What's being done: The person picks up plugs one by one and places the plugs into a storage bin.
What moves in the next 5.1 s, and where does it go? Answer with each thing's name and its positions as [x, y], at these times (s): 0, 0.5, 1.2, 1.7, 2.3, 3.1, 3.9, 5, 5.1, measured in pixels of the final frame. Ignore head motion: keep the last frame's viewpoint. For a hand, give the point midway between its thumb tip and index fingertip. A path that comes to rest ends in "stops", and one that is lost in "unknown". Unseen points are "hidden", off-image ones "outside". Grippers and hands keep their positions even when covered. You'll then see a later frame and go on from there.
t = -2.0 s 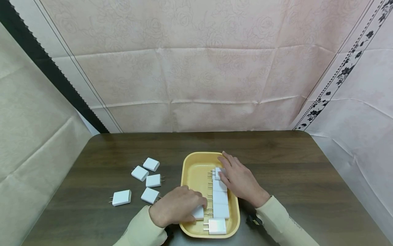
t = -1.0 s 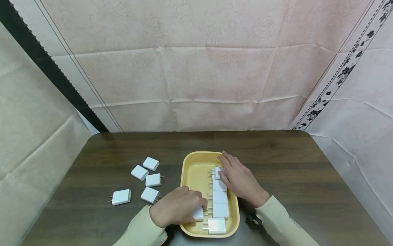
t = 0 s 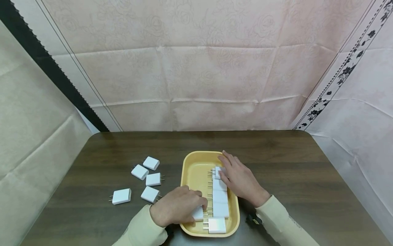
left hand: [197, 218] [197, 219] [198, 219] [198, 218] [199, 218] [200, 206] [176, 174] [157, 179] [157, 180]

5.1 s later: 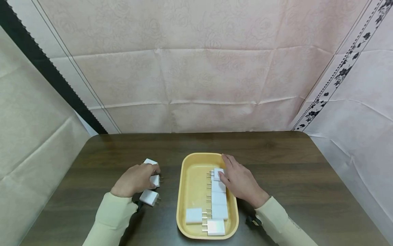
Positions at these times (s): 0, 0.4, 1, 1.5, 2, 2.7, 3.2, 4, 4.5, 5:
white plug adapter: [153, 181] [153, 181] [154, 181] [155, 181] [157, 179] [159, 179] [163, 178] [166, 178] [169, 179] [172, 179]
left hand: [155, 182] [155, 183] [155, 183] [157, 183] [159, 181] [162, 180] [165, 178] [168, 178] [172, 178] [175, 179]

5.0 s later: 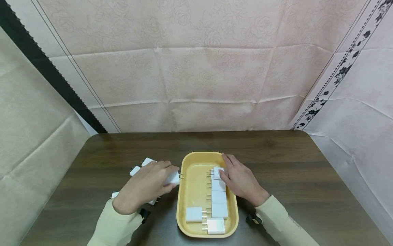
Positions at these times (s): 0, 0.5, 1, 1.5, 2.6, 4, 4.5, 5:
white plug adapter: [172, 178] [177, 179] [182, 180] [186, 184] [191, 191] [192, 199] stops
left hand: [175, 178] [180, 180] [185, 181] [189, 184] [194, 192] [194, 200] [194, 202] [194, 205]

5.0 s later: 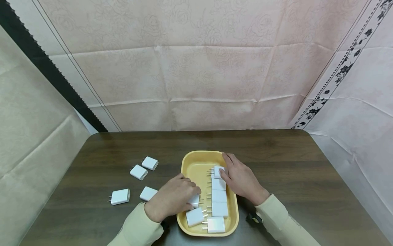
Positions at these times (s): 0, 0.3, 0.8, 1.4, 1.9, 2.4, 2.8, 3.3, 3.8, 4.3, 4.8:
left hand: [194, 204] [194, 204] [194, 204] [195, 204] [195, 204] [196, 204] [195, 204] [194, 205] [194, 200] [192, 193] [188, 184]

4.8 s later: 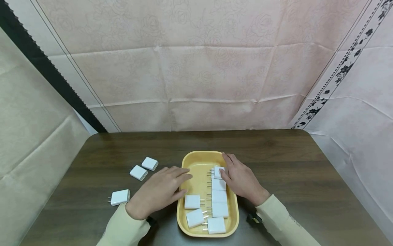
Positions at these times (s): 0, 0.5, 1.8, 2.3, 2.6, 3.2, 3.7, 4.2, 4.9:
left hand: [188, 185] [182, 177] [168, 174] [163, 173] [160, 169] [157, 168] [155, 168] [154, 166] [152, 169]

